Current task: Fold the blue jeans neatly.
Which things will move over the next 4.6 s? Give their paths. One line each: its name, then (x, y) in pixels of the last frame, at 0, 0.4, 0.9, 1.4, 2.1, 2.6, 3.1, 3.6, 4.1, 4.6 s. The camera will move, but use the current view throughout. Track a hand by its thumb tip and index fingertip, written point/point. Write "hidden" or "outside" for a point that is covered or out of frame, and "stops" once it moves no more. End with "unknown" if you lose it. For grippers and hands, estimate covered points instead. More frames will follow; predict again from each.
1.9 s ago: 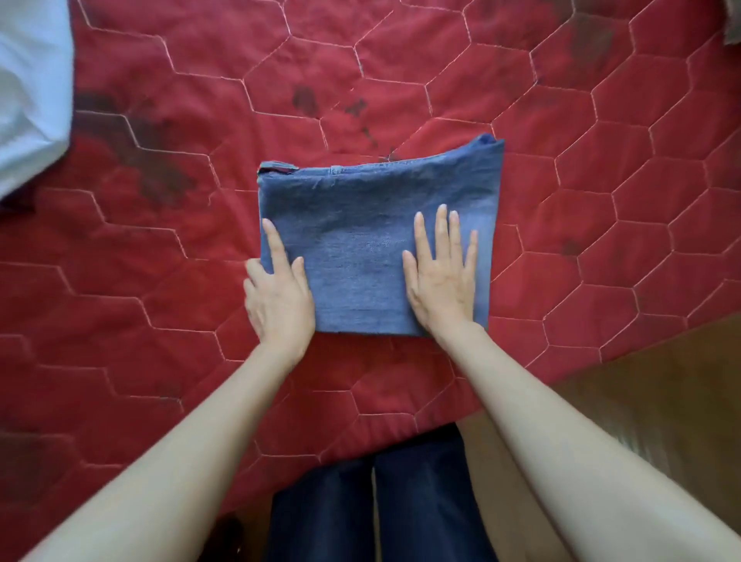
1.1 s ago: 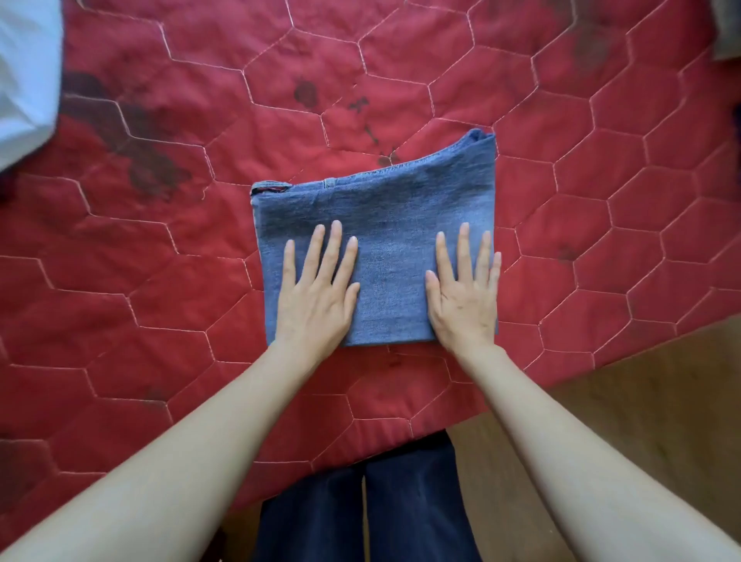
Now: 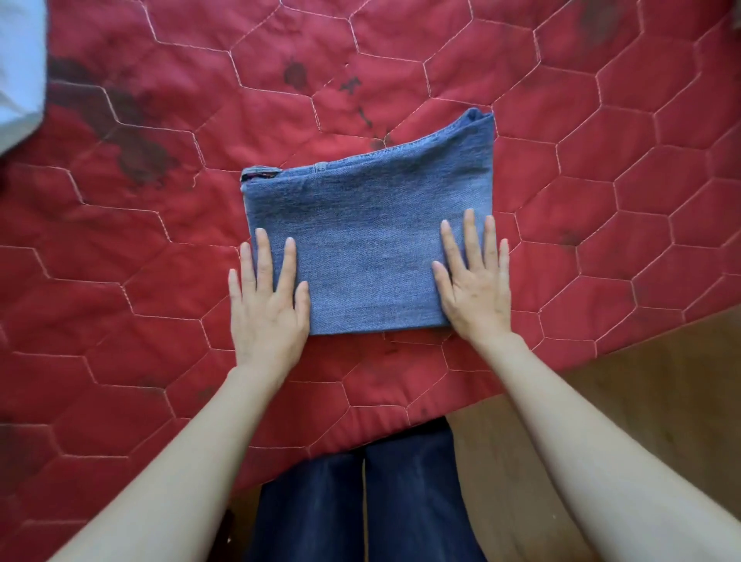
folded blue jeans: (373, 241) (374, 240) (373, 245) (432, 255) outside outside outside outside outside outside
left hand: (301, 284)/(284, 243) (294, 250)/(269, 203) (284, 248)/(263, 200) (349, 260)/(323, 205) outside outside outside outside outside outside
right hand: (437, 265)/(448, 227) (455, 227)/(471, 190) (452, 240)/(476, 195) (517, 239)/(546, 187) outside outside outside outside outside outside

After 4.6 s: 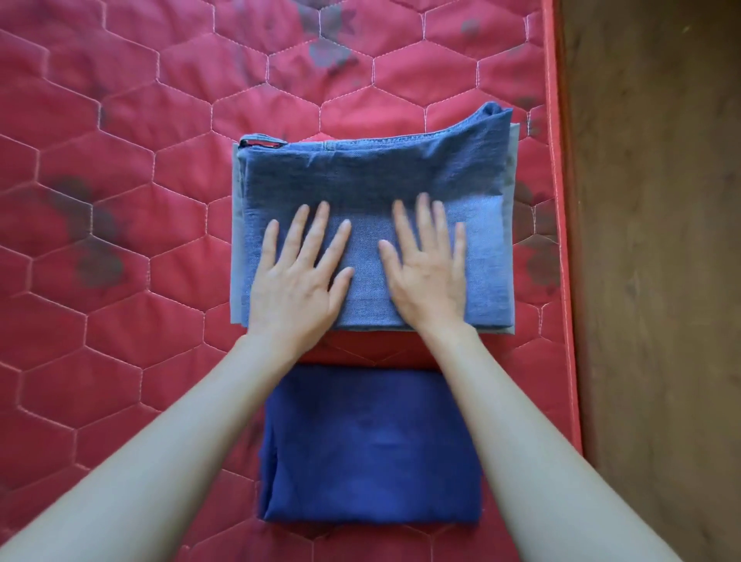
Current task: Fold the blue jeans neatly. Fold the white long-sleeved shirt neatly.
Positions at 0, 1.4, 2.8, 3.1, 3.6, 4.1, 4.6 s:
left hand: (345, 266)/(338, 221) outside outside outside outside outside outside
right hand: (387, 246)/(403, 205) (133, 498)/(145, 464) outside outside outside outside outside

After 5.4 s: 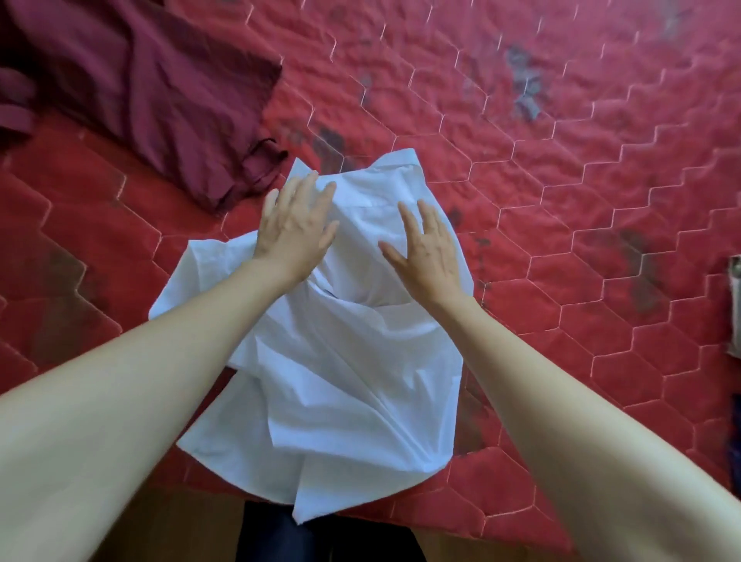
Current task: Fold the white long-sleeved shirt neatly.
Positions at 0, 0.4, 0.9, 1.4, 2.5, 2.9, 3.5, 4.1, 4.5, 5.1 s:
white long-sleeved shirt: (347, 336) (342, 322) (348, 306) (337, 320) (431, 328) hidden hidden hidden hidden hidden
left hand: (332, 221)/(326, 182) (329, 176)/(314, 162) (384, 139)/(382, 157) (407, 307)/(422, 294) (565, 165)/(564, 156) unknown
right hand: (384, 239)/(406, 201) (401, 168)/(422, 148) (409, 161)/(415, 157) (456, 313)/(463, 301) (649, 271)/(664, 269) unknown

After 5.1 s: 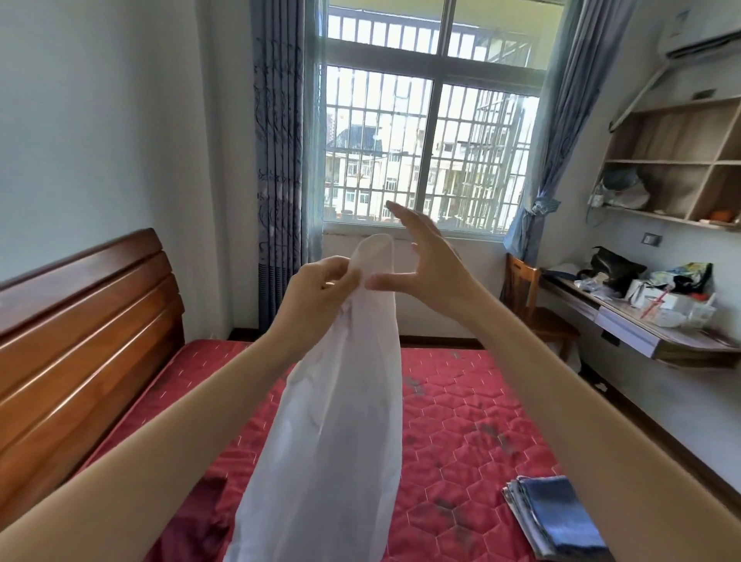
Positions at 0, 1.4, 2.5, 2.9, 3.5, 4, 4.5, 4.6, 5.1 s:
white long-sleeved shirt: (342, 429) (365, 410) (429, 460) (403, 441) (433, 530) outside outside outside (356, 524)
left hand: (357, 269)/(369, 281) (281, 369)/(267, 366) (346, 433)/(342, 438) (300, 430)/(301, 432) (289, 549)/(300, 538) outside outside/(311, 560) (299, 546)/(309, 541) (313, 475)/(311, 459)
right hand: (362, 284)/(381, 212) (412, 267)/(429, 258) (451, 314)/(464, 304) (457, 321)/(470, 318) (524, 405)/(534, 395) (471, 450)/(477, 442) (387, 478)/(388, 475) (382, 464)/(384, 464) (360, 445)/(365, 434)

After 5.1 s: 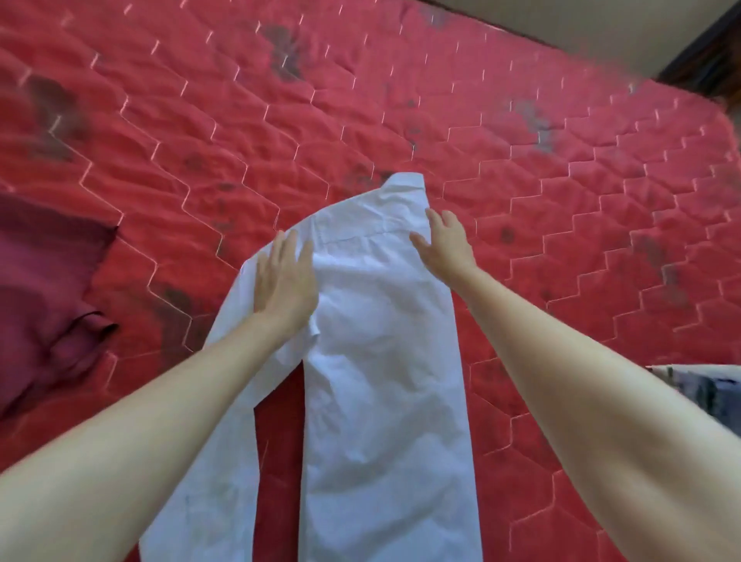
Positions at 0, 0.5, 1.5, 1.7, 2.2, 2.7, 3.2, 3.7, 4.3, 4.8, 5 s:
white long-sleeved shirt: (376, 388) (376, 388) (383, 422) (379, 413) (380, 418) (373, 404) stops
left hand: (301, 274)/(302, 238) (344, 505)/(337, 461) outside outside outside outside outside (346, 487)/(333, 443) (340, 347)/(334, 312) (360, 285)/(353, 255) (349, 288)/(333, 252)
right hand: (414, 233)/(430, 211) (422, 470)/(433, 435) outside outside outside outside outside (436, 487)/(445, 449) (404, 364)/(412, 334) (374, 271)/(376, 243) (412, 283)/(424, 255)

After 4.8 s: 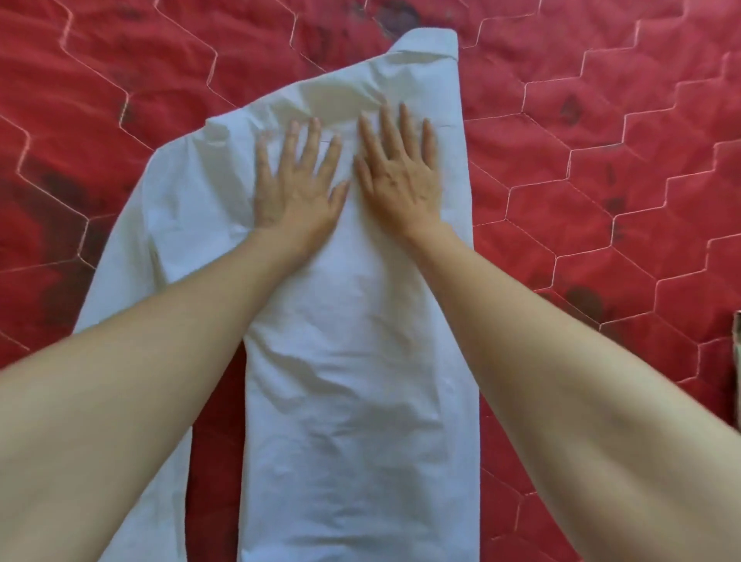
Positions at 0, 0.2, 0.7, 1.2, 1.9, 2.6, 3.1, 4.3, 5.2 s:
white long-sleeved shirt: (347, 342) (347, 342) (347, 342) (347, 342) (345, 387) (281, 437) (300, 409) (199, 475) (145, 475)
left hand: (341, 180)/(333, 133) (325, 183)/(302, 128) (150, 372)/(129, 318) outside/(113, 502) outside outside outside outside outside
right hand: (363, 159)/(369, 116) (419, 181)/(440, 138) (281, 358)/(294, 305) (168, 553)/(204, 496) outside/(200, 544) outside outside outside outside

